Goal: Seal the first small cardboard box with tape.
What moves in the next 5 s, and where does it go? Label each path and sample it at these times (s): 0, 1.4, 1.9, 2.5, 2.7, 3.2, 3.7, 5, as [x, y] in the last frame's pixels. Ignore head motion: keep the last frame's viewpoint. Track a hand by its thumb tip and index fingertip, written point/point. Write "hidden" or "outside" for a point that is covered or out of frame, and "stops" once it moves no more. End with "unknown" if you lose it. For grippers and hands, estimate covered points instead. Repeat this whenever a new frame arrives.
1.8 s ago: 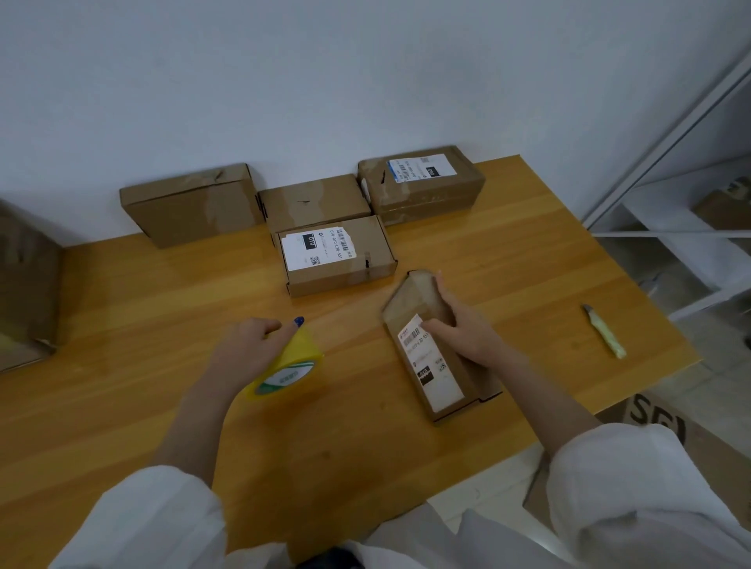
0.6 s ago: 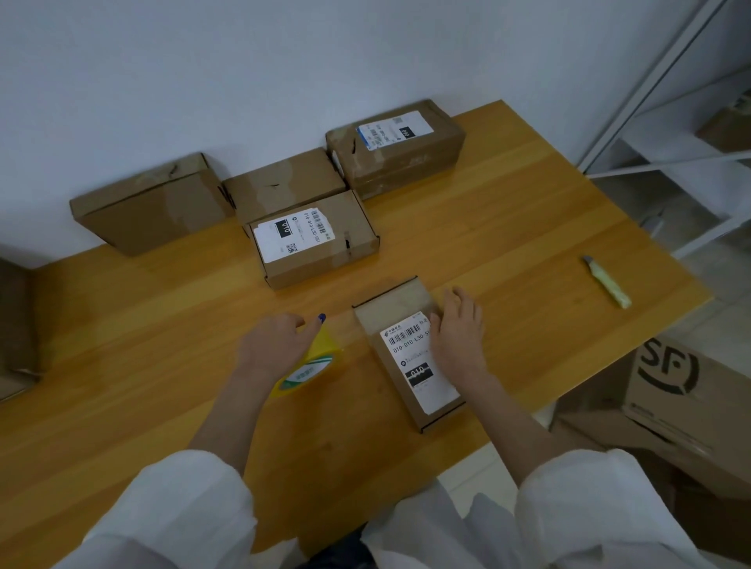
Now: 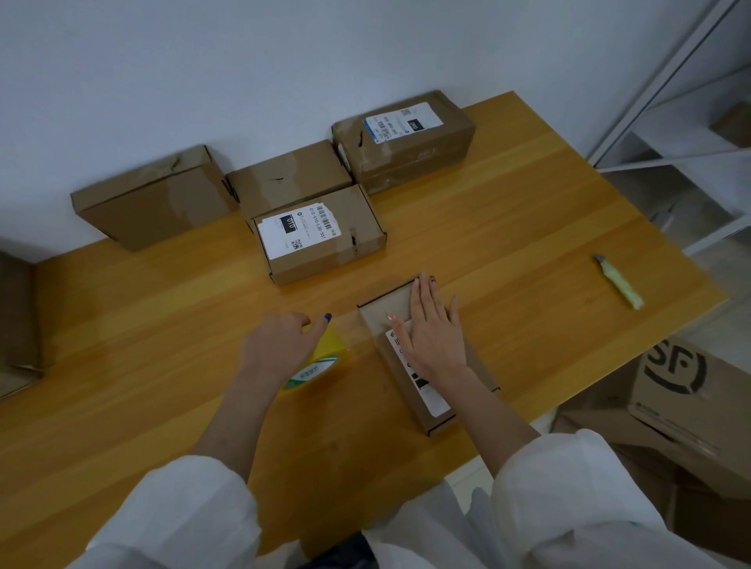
yellow roll of packing tape: [313, 358] [311, 378] [298, 398] [303, 390] [307, 390] [312, 386] stops
pale yellow utility knife: [620, 282] [620, 282] [620, 282] [623, 278] [621, 277] [587, 292] [383, 346] [465, 303]
left hand: [322, 310]/[309, 321] [336, 326]/[330, 334] [328, 336]/[312, 340] [329, 329]/[324, 339] [330, 327]/[325, 339] [337, 329]/[329, 338] [331, 330]/[328, 339] [326, 333]/[324, 342]
right hand: [396, 313]/[419, 278] [381, 345]/[365, 312] [383, 345]/[366, 316] [597, 299]/[626, 274] [591, 299]/[613, 289] [569, 303]/[578, 316] [381, 346]/[401, 347] [474, 297]/[489, 282]

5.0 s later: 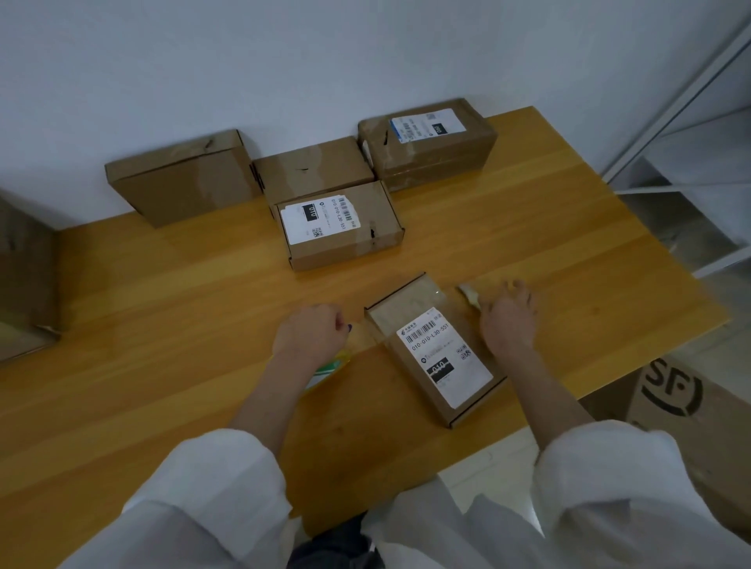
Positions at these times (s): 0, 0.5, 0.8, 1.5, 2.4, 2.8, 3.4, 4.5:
yellow roll of packing tape: [327, 367] [330, 365] [323, 367] [323, 369] [313, 375] [292, 390] [223, 397] [245, 372]
left hand: [341, 318]/[339, 327] [343, 318]/[341, 326] [337, 321]/[336, 327] [339, 321]/[338, 328] [336, 324]/[335, 329] [326, 336]/[321, 343] [269, 344]/[250, 368] [220, 339]/[232, 349]
right hand: [486, 296]/[501, 284] [369, 314]/[391, 288] [372, 322]/[393, 298] [374, 300]/[406, 267] [355, 316]/[365, 292] [335, 352]/[343, 324] [294, 375]/[305, 355] [292, 343]/[306, 353]

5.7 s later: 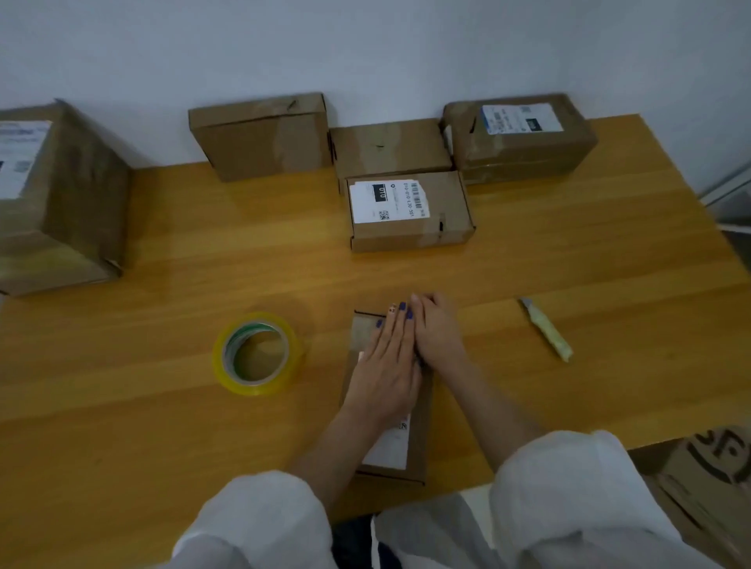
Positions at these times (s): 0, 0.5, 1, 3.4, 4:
small flat cardboard box with shipping label: [387, 397] [386, 400] [382, 399] [423, 363] [427, 346]
left hand: [417, 346]/[403, 317] [392, 353]/[369, 329] [371, 351]/[358, 333] [405, 257]/[410, 251] [389, 247]/[383, 253]
right hand: [413, 299]/[411, 313] [414, 300]/[411, 319] [414, 299]/[411, 318] [432, 201]/[417, 204] [454, 163]/[439, 197]

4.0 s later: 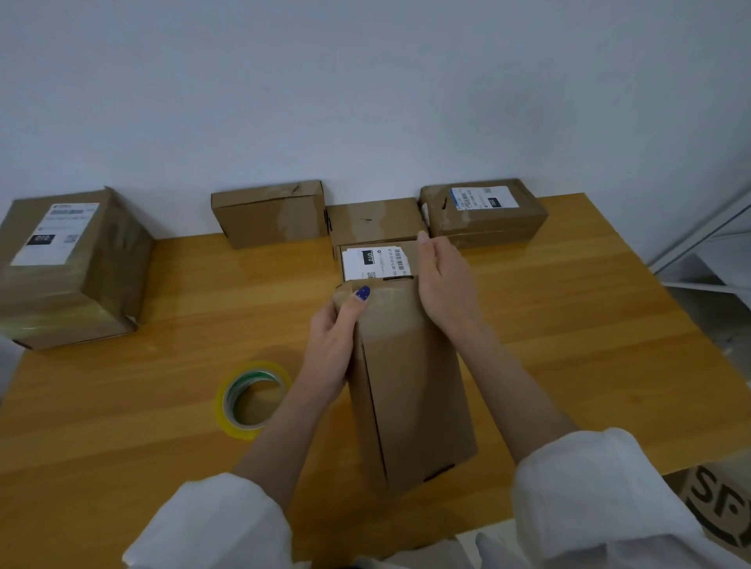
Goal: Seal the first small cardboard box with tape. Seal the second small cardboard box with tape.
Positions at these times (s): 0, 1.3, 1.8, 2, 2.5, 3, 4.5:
small flat cardboard box with shipping label: [406, 381] [318, 286] [212, 271] [155, 277] [168, 270] [179, 269] [171, 270]
small flat cardboard box with torn edge: [270, 214] [270, 214] [270, 214] [270, 214] [270, 214] [270, 214] [255, 197]
left hand: [371, 297]/[366, 302] [250, 241]/[278, 223] [143, 300]/[171, 301] [77, 298]/[103, 299] [85, 302]/[68, 262] [91, 327]/[80, 278] [230, 204]/[219, 203]
right hand: [421, 233]/[413, 259] [275, 328]/[297, 246] [216, 250]/[228, 245] [143, 293]/[188, 289] [163, 264]/[198, 272] [171, 271]/[209, 275] [316, 176]/[318, 185]

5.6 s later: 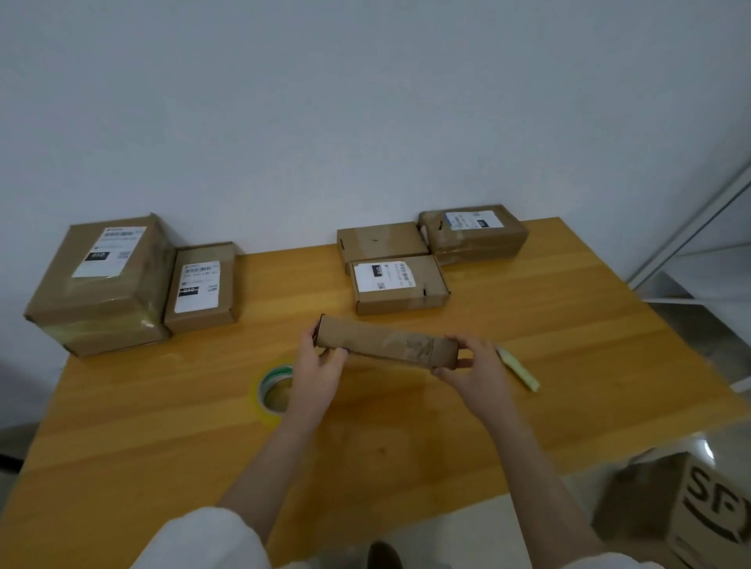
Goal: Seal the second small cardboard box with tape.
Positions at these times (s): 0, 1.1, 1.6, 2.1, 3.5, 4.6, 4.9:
yellow roll of packing tape: [277, 393] [277, 393] [286, 392] [299, 380] [356, 317] [359, 333] [364, 337]
small flat cardboard box with torn edge: [387, 345] [414, 355] [417, 366] stops
left hand: [344, 346]/[324, 318] [413, 374]/[398, 354] [339, 396]/[314, 375] [312, 394]/[306, 389] [363, 335]/[367, 320] [345, 302]/[367, 329] [365, 296]/[372, 312]
right hand: [434, 368]/[444, 333] [397, 399]/[432, 382] [425, 310]/[436, 301] [360, 341]/[346, 328] [376, 279]/[384, 263] [410, 263]/[444, 261] [429, 278]/[459, 282]

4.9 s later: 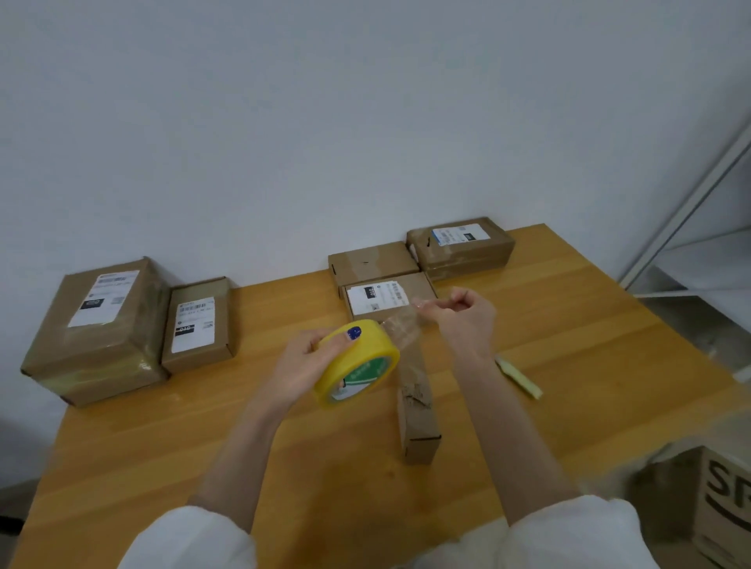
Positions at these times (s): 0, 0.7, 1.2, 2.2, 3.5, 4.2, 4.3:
yellow roll of packing tape: [356, 363] [311, 400] [326, 416] [333, 407] [339, 413] stops
small flat cardboard box with torn edge: [415, 389] [415, 389] [415, 389] [415, 389] [415, 389] [378, 380] [378, 381]
left hand: [352, 323]/[360, 339] [343, 356]/[324, 389] [358, 382]/[324, 407] [362, 381]/[327, 396] [363, 387]/[345, 409] [359, 382]/[333, 411] [360, 383]/[333, 411]
right hand: [415, 300]/[444, 301] [425, 328]/[453, 326] [444, 374]/[470, 388] [446, 378]/[468, 390] [433, 384]/[444, 399] [359, 451]/[399, 384] [363, 447]/[399, 383]

